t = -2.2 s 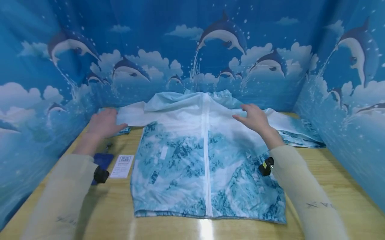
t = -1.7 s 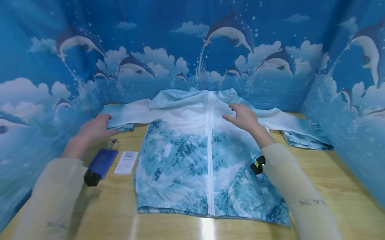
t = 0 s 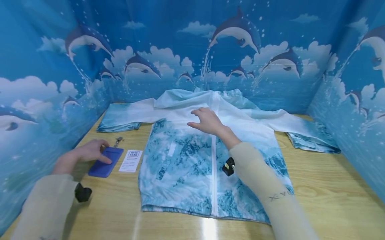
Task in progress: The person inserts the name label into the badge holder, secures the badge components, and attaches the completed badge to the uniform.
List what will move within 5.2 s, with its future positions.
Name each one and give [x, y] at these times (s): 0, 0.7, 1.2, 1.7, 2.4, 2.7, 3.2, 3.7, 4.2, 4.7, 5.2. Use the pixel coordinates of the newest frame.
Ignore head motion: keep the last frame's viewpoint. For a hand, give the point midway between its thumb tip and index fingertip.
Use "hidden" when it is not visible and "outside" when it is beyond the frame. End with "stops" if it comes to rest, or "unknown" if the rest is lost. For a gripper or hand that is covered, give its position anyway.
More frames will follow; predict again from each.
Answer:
blue badge holder: [106, 162] [103, 162] [102, 163] [101, 160] [111, 150] [123, 143] [146, 137] [155, 132] [164, 128] [175, 124] [187, 122]
left hand: [110, 154] [109, 155] [106, 155] [107, 148] [112, 132] [122, 125] [139, 118] [145, 114] [154, 110] [166, 107] [180, 106]
right hand: [189, 118] [172, 124] [161, 130] [152, 133] [146, 133] [145, 130] [151, 127] [157, 120] [166, 115] [178, 111] [192, 109]

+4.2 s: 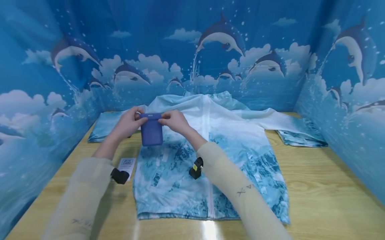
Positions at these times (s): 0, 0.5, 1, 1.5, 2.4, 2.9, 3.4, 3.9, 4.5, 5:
blue badge holder: [152, 130] [163, 126] [176, 124] [185, 124] [199, 125] stops
left hand: [145, 116] [157, 112] [171, 110] [180, 111] [195, 113] [197, 114] [200, 113] [200, 109] stops
right hand: [157, 120] [169, 115] [182, 113] [191, 112] [203, 113] [203, 113] [204, 112] [204, 110] [204, 106] [203, 105]

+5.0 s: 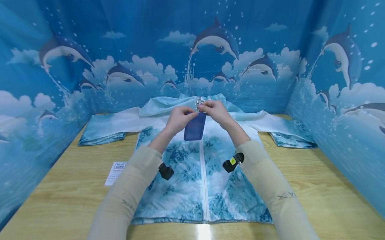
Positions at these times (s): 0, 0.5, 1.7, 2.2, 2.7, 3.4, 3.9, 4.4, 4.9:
left hand: [197, 113] [197, 115] [195, 115] [190, 119] [189, 119] [189, 117] stops
right hand: [198, 107] [198, 108] [195, 107] [197, 112] [195, 112] [196, 113] [195, 114] stops

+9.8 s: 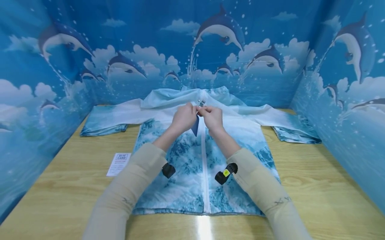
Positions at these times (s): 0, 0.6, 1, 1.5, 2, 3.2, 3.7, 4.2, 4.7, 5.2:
blue badge holder: [196, 123] [194, 124] [195, 124] [196, 124] [195, 123] [192, 124] [194, 122] [193, 124] [193, 126] [193, 133]
metal badge clip: [202, 103] [201, 102] [201, 103] [202, 103] [203, 103] [198, 102] [200, 103] [199, 101] [195, 103] [191, 108]
right hand: [197, 108] [196, 107] [196, 107] [199, 107] [198, 109] [196, 111] [195, 111] [196, 111] [195, 114] [194, 120]

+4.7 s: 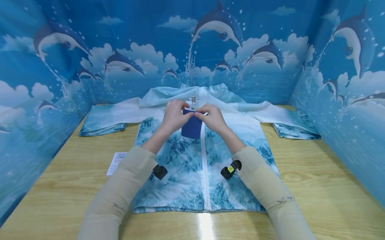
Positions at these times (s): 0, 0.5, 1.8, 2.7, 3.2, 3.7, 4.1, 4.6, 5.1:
blue badge holder: [192, 125] [192, 131] [194, 136] [195, 139] [197, 139] [197, 142] stops
metal badge clip: [193, 101] [190, 106] [187, 111] [172, 113] [154, 122] [147, 136] [146, 140] stops
left hand: [191, 111] [192, 114] [190, 117] [174, 117] [156, 125] [148, 137] [146, 143] [143, 144] [149, 134]
right hand: [193, 112] [192, 118] [194, 120] [194, 124] [196, 124] [196, 127] stops

